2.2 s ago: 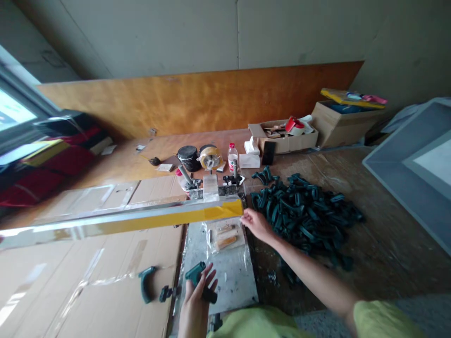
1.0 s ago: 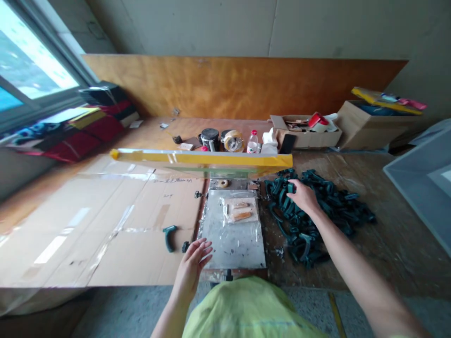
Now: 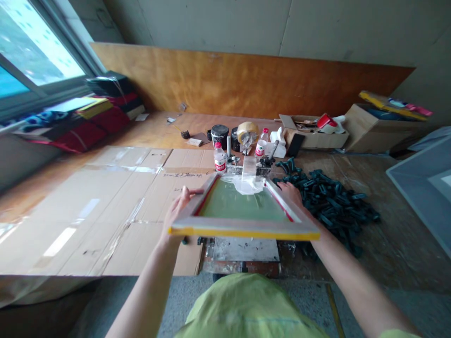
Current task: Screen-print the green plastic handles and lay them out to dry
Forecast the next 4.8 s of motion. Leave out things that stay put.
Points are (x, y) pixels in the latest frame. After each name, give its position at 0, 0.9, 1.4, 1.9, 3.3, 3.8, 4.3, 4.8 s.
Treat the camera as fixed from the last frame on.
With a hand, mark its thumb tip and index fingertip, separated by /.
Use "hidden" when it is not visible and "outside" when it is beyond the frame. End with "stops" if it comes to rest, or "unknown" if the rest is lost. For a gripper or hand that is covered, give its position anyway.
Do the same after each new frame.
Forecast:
screen-printing frame with yellow tape: (242, 204) (236, 224) (236, 223) (246, 158) (243, 158) (243, 158) (242, 205) (238, 223)
small squeegee: (249, 166) (253, 196) (248, 182) hidden hidden hidden (250, 167) (248, 186)
green plastic handle: hidden hidden hidden (251, 204) (172, 233) stops
green plastic handle: hidden hidden hidden hidden (290, 216) (251, 206) hidden hidden
left hand: (190, 190)/(200, 193) (209, 222)/(208, 219) (208, 221)/(206, 215) (191, 161)/(204, 165) unknown
right hand: (274, 188)/(273, 183) (254, 202)/(250, 204) (248, 187)/(243, 177) (258, 204)/(259, 195) (293, 228)/(292, 209) (254, 210)/(248, 205) (265, 201)/(263, 196) (251, 191)/(249, 190)

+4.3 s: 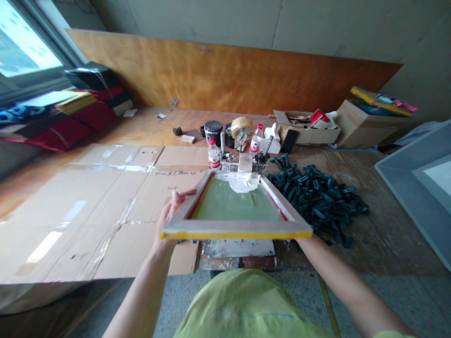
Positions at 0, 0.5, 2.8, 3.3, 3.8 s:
screen-printing frame with yellow tape: (237, 203) (233, 220) (239, 154) (239, 154) (236, 209)
small squeegee: (245, 163) (243, 182) hidden hidden (244, 164)
left hand: (176, 193)/(194, 194) (203, 224)/(200, 215) (164, 240)/(164, 252) (181, 187)/(187, 189) (185, 197)/(197, 198)
right hand: (260, 197)/(258, 193) (247, 187)/(244, 186) (309, 201)/(303, 199) (252, 206)/(250, 203) (266, 188)/(262, 179)

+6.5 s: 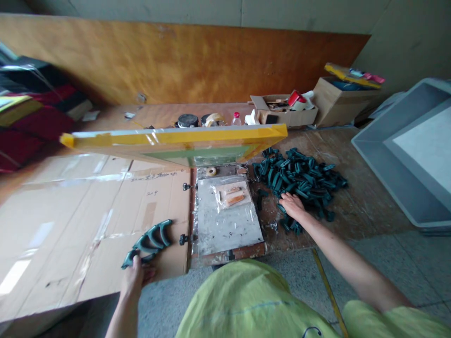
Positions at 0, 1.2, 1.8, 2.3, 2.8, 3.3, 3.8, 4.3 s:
screen-printing frame with yellow tape: (192, 147) (223, 192) (223, 215) (222, 217) (223, 186) (224, 145) stops
small squeegee: (223, 157) (223, 157) (227, 189) (230, 198) (221, 152) stops
green plastic handle: (283, 204) hidden hidden hidden hidden (201, 220) (131, 280) (128, 271)
green plastic handle: hidden hidden hidden hidden hidden hidden (296, 211) (257, 197)
left hand: (141, 257)/(149, 264) (147, 189)/(170, 190) (188, 219)/(187, 213) (188, 218)/(186, 212) (140, 183)/(169, 182) (205, 217)/(212, 220) (129, 278)/(146, 269) (132, 263)/(132, 271)
right hand: (286, 205)/(282, 206) (249, 177)/(245, 170) (231, 189)/(228, 191) (232, 197)/(226, 197) (246, 162)/(247, 158) (216, 222)/(214, 220) (294, 212)/(302, 217) (253, 199)/(254, 195)

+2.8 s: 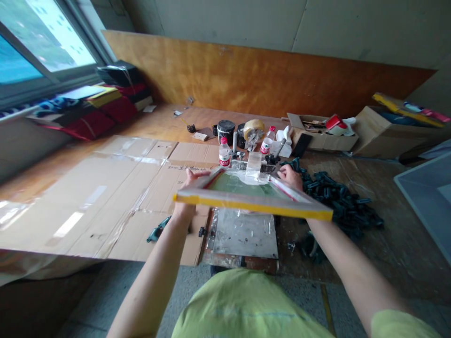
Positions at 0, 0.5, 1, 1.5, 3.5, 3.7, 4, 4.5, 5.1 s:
screen-printing frame with yellow tape: (249, 192) (260, 154) (260, 154) (260, 154) (260, 154) (260, 154) (260, 154) (246, 196) (240, 220)
small squeegee: (254, 162) (254, 162) (254, 162) (254, 162) (254, 162) (254, 162) (254, 162) (254, 162) (252, 193)
green plastic handle: (188, 222) (188, 222) (188, 222) (188, 222) (175, 143) (180, 147) stops
green plastic handle: (176, 224) (176, 224) (176, 224) (176, 224) (172, 146) stops
green plastic handle: (167, 229) (167, 229) (167, 229) (167, 229) (167, 146) stops
green plastic handle: (154, 236) (154, 236) (154, 236) (154, 236) (161, 144) stops
green plastic handle: hidden (225, 218) (150, 254) (150, 245) (157, 146) stops
green plastic handle: hidden hidden (316, 237) (279, 211) hidden hidden (243, 198) hidden hidden
left hand: (190, 171)/(208, 176) (228, 216)/(233, 221) (149, 252)/(162, 249) (156, 239)/(152, 246) (182, 163)/(174, 158) (180, 179)/(176, 176) (183, 178)/(182, 178) (196, 177)/(206, 183) (212, 215)/(210, 209)
right hand: (274, 174)/(275, 170) (237, 224)/(235, 222) (314, 237)/(321, 246) (274, 212)/(276, 208) unknown

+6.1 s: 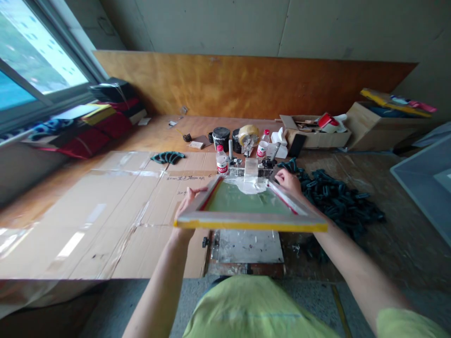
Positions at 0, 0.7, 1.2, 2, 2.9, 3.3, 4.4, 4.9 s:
screen-printing frame with yellow tape: (248, 202) (243, 161) (243, 161) (243, 226) (241, 226) (247, 200) (224, 158) (238, 158)
small squeegee: (251, 168) hidden hidden (251, 179) (253, 197) (252, 171) stops
green plastic handle: hidden (202, 233) (189, 240) stops
green plastic handle: hidden hidden hidden hidden hidden hidden (305, 247) (250, 207)
right hand: (272, 179)/(271, 176) (270, 218)/(267, 216) (264, 211)/(259, 205) (255, 185)/(253, 175) (251, 201)/(247, 197) (272, 181)/(271, 176) (310, 243)/(303, 242) (254, 210)/(252, 211)

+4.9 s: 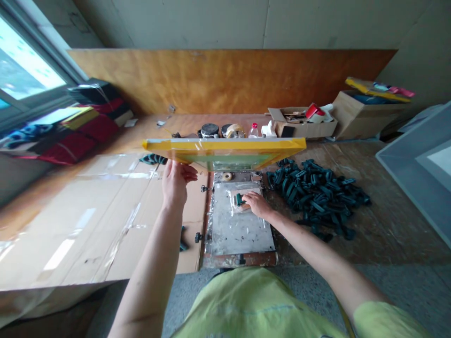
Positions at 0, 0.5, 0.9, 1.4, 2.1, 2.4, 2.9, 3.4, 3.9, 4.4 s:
screen-printing frame with yellow tape: (227, 153) (235, 216) (235, 220) (234, 220) (237, 170) (227, 153) (227, 153) (227, 153) (226, 157) (236, 220)
small squeegee: (238, 164) (238, 164) (240, 183) (240, 200) (239, 157) hidden hidden hidden hidden (239, 173)
green plastic handle: (242, 200) hidden hidden hidden (245, 199) (244, 199) (153, 257) (165, 247) (161, 248) (157, 249)
green plastic handle: hidden hidden hidden hidden hidden hidden (307, 223) (270, 204) (240, 200) hidden
left hand: (177, 158)/(186, 164) (190, 207)/(197, 203) (204, 221)/(202, 215) (203, 221)/(202, 215) (176, 166)/(193, 171) (206, 190)/(213, 192) (160, 251)/(168, 253) (166, 222)/(166, 235) (174, 163)/(189, 170) (203, 221)/(197, 214)
right hand: (245, 203)/(243, 204) (263, 188)/(259, 181) (243, 188)/(241, 188) (246, 200)/(239, 201) (259, 180)/(258, 178) (247, 202)/(245, 199) (317, 231)/(299, 225) (268, 207)/(264, 198) (245, 207)/(238, 202) (244, 179)/(239, 172)

